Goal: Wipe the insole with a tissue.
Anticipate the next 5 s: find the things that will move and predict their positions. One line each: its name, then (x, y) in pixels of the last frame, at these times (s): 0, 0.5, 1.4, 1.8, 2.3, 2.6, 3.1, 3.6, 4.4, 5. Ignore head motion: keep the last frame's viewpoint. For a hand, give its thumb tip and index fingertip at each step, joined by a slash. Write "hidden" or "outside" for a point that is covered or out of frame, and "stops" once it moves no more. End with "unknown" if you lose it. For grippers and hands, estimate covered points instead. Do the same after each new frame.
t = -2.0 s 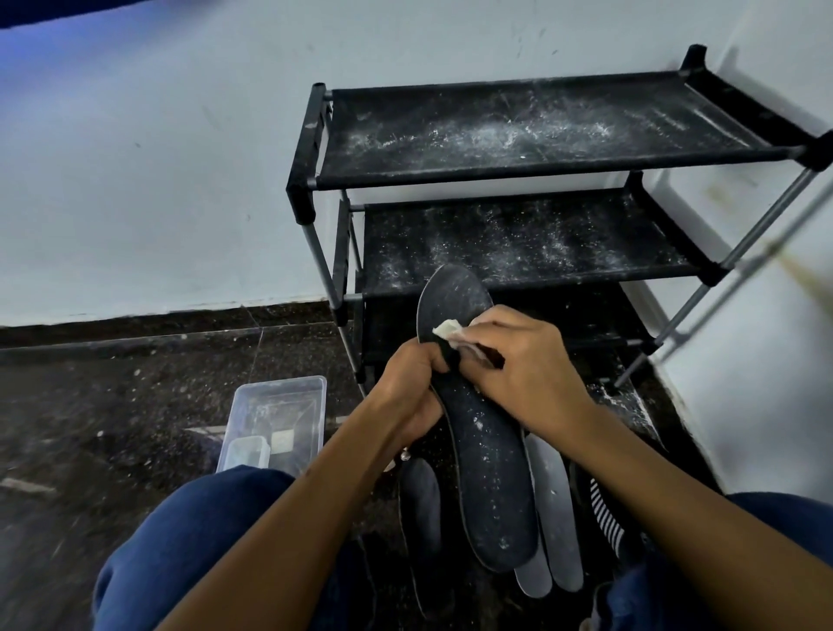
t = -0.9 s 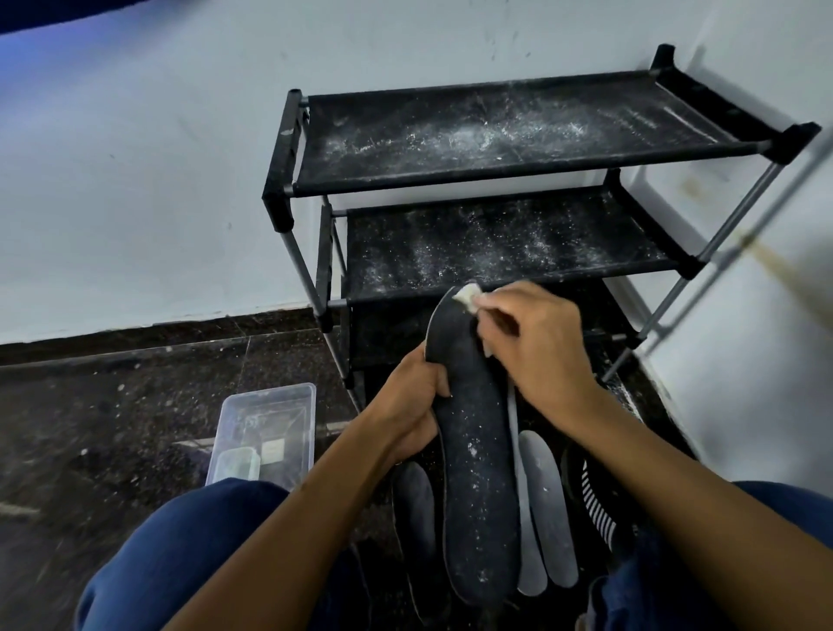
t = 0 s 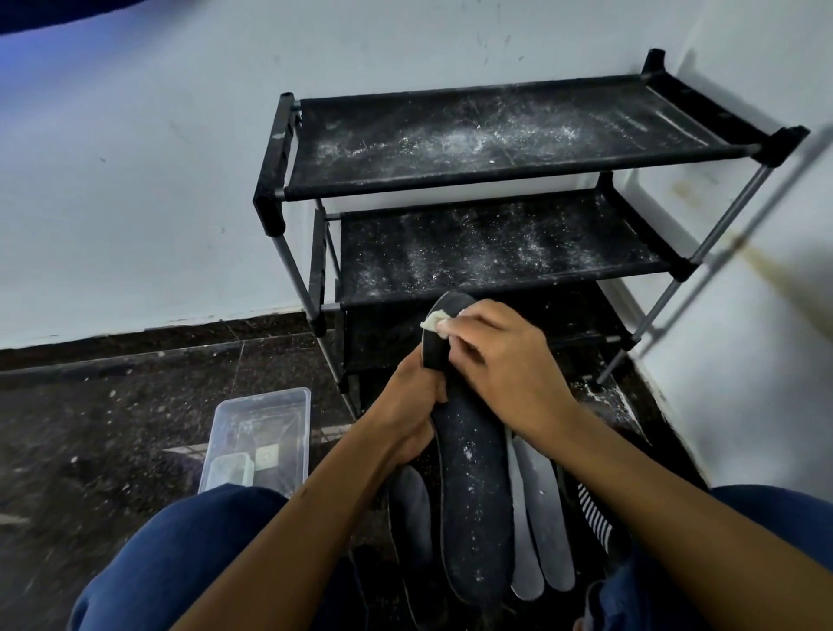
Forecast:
black insole: (470, 442) (471, 434) (461, 407) (464, 389) (453, 392) (460, 387) (451, 366) (448, 364) (457, 343) (456, 329)
crumpled white tissue: (436, 321) (467, 308) (447, 339) (452, 334) (438, 356) (454, 340) (443, 384) (441, 387) (450, 370) (484, 322)
left hand: (444, 401)/(480, 354) (438, 397)/(474, 344) (434, 357)/(460, 339) (427, 319)/(465, 324) (424, 315)/(459, 313) (437, 321)/(476, 337) (426, 317)/(462, 324) (423, 311)/(459, 317) (441, 316)/(474, 326) (443, 318)/(482, 326)
right hand: (455, 343)/(443, 330) (478, 324)/(471, 313) (459, 356)/(452, 346) (467, 353)/(458, 342) (453, 376)/(446, 369) (467, 359)/(455, 348) (460, 391)/(448, 386) (456, 400)/(451, 402) (467, 382)/(460, 381) (495, 339)/(488, 324)

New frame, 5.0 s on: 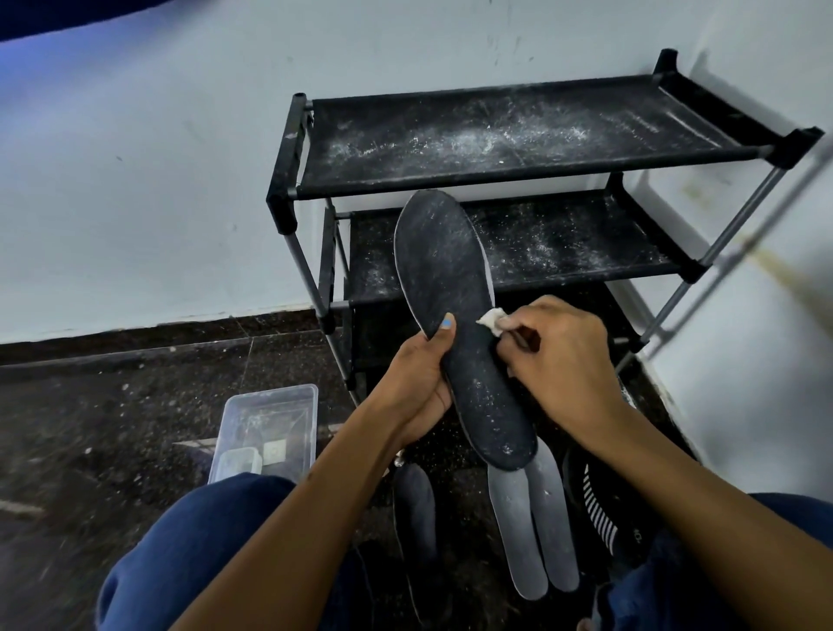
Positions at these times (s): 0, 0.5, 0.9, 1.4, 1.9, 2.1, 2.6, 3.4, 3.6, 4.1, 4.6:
black insole: (463, 328) (460, 326) (460, 314) (457, 307) (452, 295) (446, 282) (441, 275) (433, 276) (430, 272) (429, 272) (424, 277)
crumpled white tissue: (492, 321) (459, 365) (456, 371) (461, 359) (456, 399) (466, 358) (460, 383) (467, 379) (468, 425) (468, 367) (454, 408)
left hand: (451, 317)/(489, 325) (443, 312)/(475, 324) (448, 313)/(482, 325) (449, 311)/(488, 322) (453, 314)/(488, 324) (456, 310)/(490, 325) (455, 315)/(492, 320) (447, 313)/(483, 321) (444, 314)/(477, 321) (444, 312)/(477, 319) (440, 317)/(471, 324)
right hand: (502, 338)/(496, 323) (478, 379)/(469, 374) (473, 389)/(457, 374) (477, 374)/(466, 372) (473, 413)/(462, 410) (485, 371)/(478, 369) (478, 397)/(469, 397) (483, 393)/(480, 393) (486, 436)/(474, 430) (486, 387)/(477, 381) (471, 425)/(459, 414)

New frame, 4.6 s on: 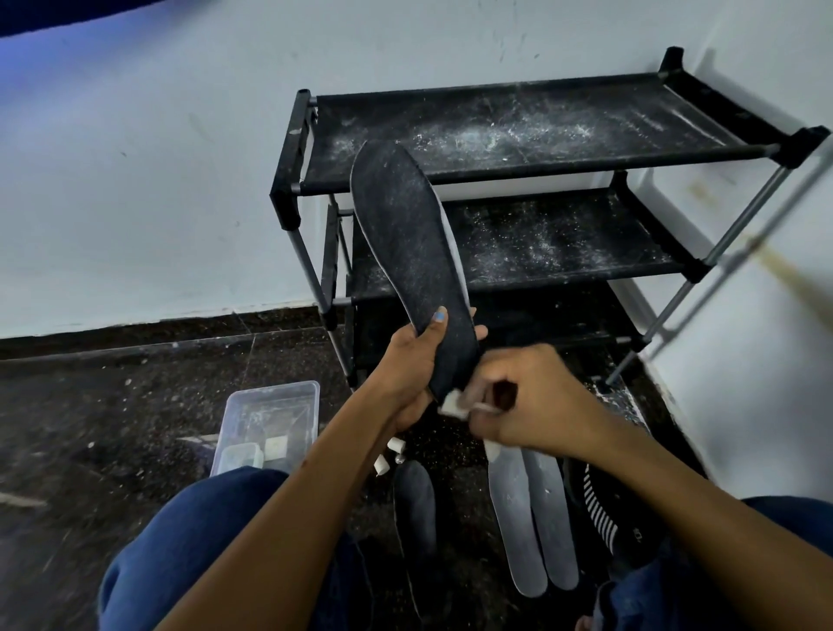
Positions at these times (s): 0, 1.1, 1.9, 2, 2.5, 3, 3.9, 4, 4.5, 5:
black insole: (427, 273) (425, 274) (447, 296) (454, 292) (448, 296) (459, 319) (465, 342) (465, 350) (497, 391) (505, 432)
crumpled white tissue: (456, 405) (469, 375) (474, 351) (470, 361) (481, 333) (470, 336) (503, 362) (502, 363) (489, 312) (472, 323)
left hand: (443, 314)/(473, 321) (444, 311)/(475, 318) (461, 345)/(490, 333) (458, 365)/(494, 339) (455, 383)/(490, 348) (466, 390)/(500, 358) (457, 321)/(476, 308) (443, 320)/(462, 304) (477, 370)/(495, 330) (486, 408)/(516, 368)
right hand: (472, 421)/(461, 410) (483, 389)/(478, 380) (485, 369)/(479, 358) (483, 375)/(474, 365) (492, 348)/(486, 338) (486, 355)/(478, 343) (494, 353)/(496, 350) (495, 354)/(497, 351) (505, 326)/(497, 315) (492, 333)/(480, 325)

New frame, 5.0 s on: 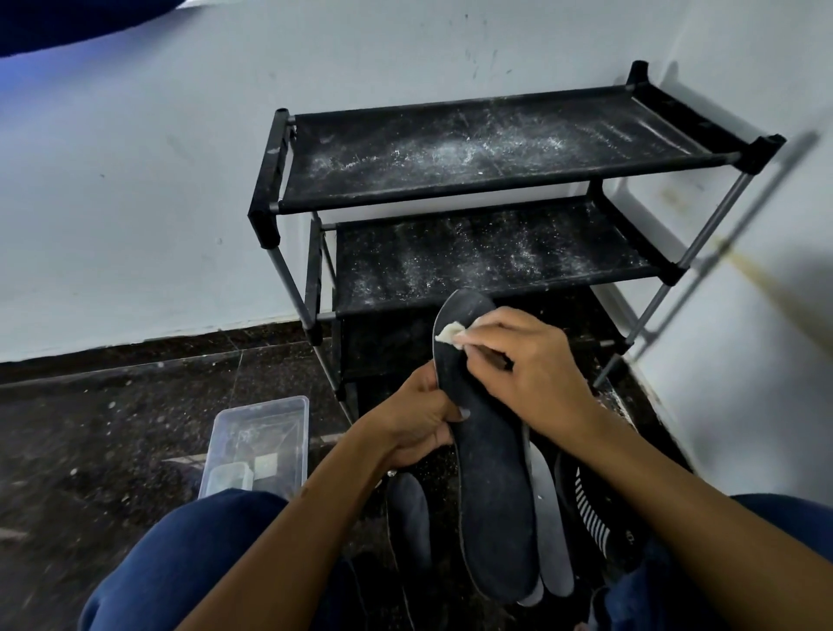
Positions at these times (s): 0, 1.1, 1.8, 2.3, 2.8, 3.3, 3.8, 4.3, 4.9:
black insole: (489, 442) (470, 466) (465, 517) (462, 527) (466, 522) (461, 534) stops
crumpled white tissue: (452, 336) (503, 464) (485, 531) (476, 557) (485, 552) (520, 553) (523, 554) (522, 490) (552, 434)
light gray insole: (532, 595) (532, 595) (532, 595) (532, 595) (532, 595) (500, 439) (505, 439) (529, 374) (549, 451)
left hand: (470, 419)/(497, 378) (449, 441)/(463, 439) (441, 523)/(455, 517) (450, 530)/(443, 519) (453, 524)/(450, 525) (500, 528)/(502, 536) (497, 533)/(491, 542) (484, 472)/(489, 473) (474, 410)/(484, 412)
right hand: (471, 345)/(460, 337) (494, 462)/(488, 459) (482, 528)/(484, 527) (465, 540)/(471, 543) (477, 533)/(479, 535) (517, 542)/(522, 540) (518, 537)/(528, 535) (514, 488)/(523, 478) (546, 434)/(536, 425)

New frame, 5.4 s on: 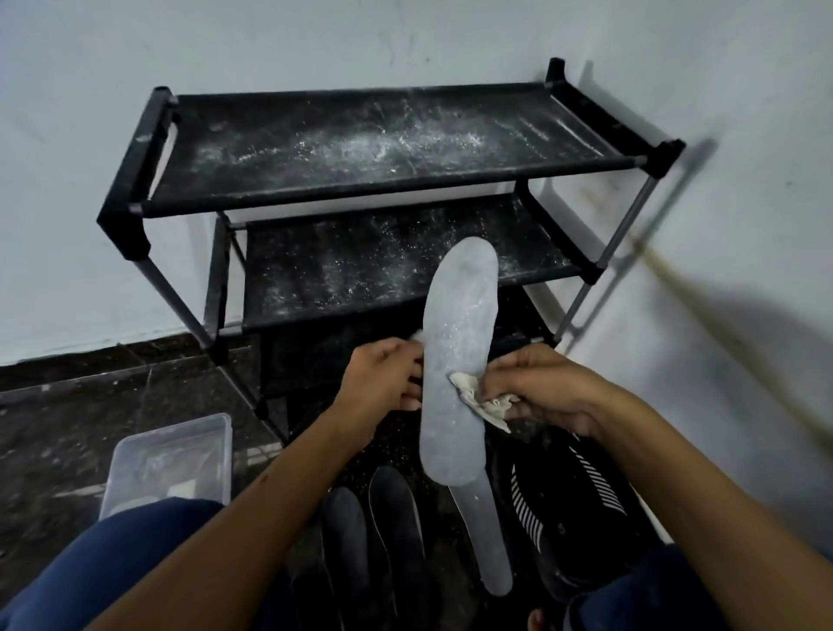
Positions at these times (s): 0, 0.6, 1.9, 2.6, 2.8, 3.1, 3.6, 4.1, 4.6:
crumpled white tissue: (482, 401) (449, 453) (420, 339) (405, 365) (439, 331) (427, 337) (383, 376) (421, 335) (385, 354)
light gray insole: (457, 360) (412, 418) (423, 428) (434, 473) (432, 478) (424, 477) (414, 480) (409, 482) (403, 490)
left hand: (423, 338)/(431, 359) (321, 310)/(436, 335) (379, 321)/(447, 348) (388, 341)/(455, 364) (391, 345)/(464, 370) (385, 345)/(458, 372) (370, 352)/(438, 377) (366, 349)/(454, 381) (387, 358)/(448, 384)
right hand: (474, 398)/(474, 394) (445, 457)/(433, 451) (429, 345)/(420, 324) (412, 379)/(406, 373) (443, 341)/(437, 337) (434, 347)/(430, 339) (389, 392)/(381, 386) (433, 348)/(422, 337) (405, 375)/(387, 354)

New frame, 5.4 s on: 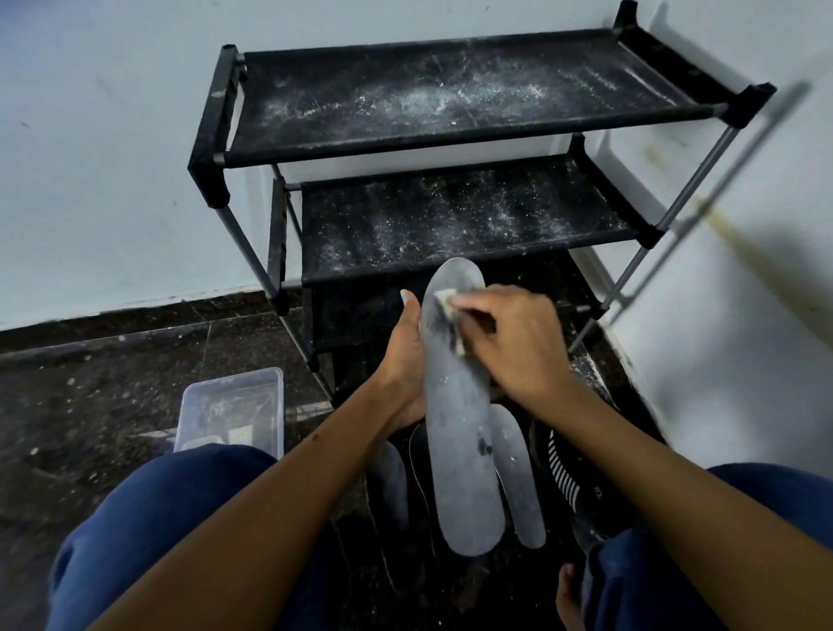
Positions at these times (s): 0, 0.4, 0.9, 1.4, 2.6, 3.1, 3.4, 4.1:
crumpled white tissue: (448, 306) (451, 301) (420, 326) (454, 298) (428, 302) (472, 275) (454, 299) (422, 337)
light gray insole: (459, 407) (461, 402) (453, 402) (458, 398) (454, 417) (455, 412) (450, 398) (437, 369)
left hand: (407, 289)/(496, 319) (409, 291)/(485, 315) (397, 288)/(473, 317) (399, 291)/(484, 309) (431, 300)/(491, 322) (428, 298)/(497, 328) (407, 287)/(482, 311) (406, 279)/(475, 308)
right hand: (455, 308)/(448, 299) (462, 304)/(459, 298) (425, 336)/(418, 329) (463, 307)/(456, 297) (448, 325)/(433, 305) (488, 290)/(478, 284) (466, 313)/(454, 305) (436, 357)/(426, 352)

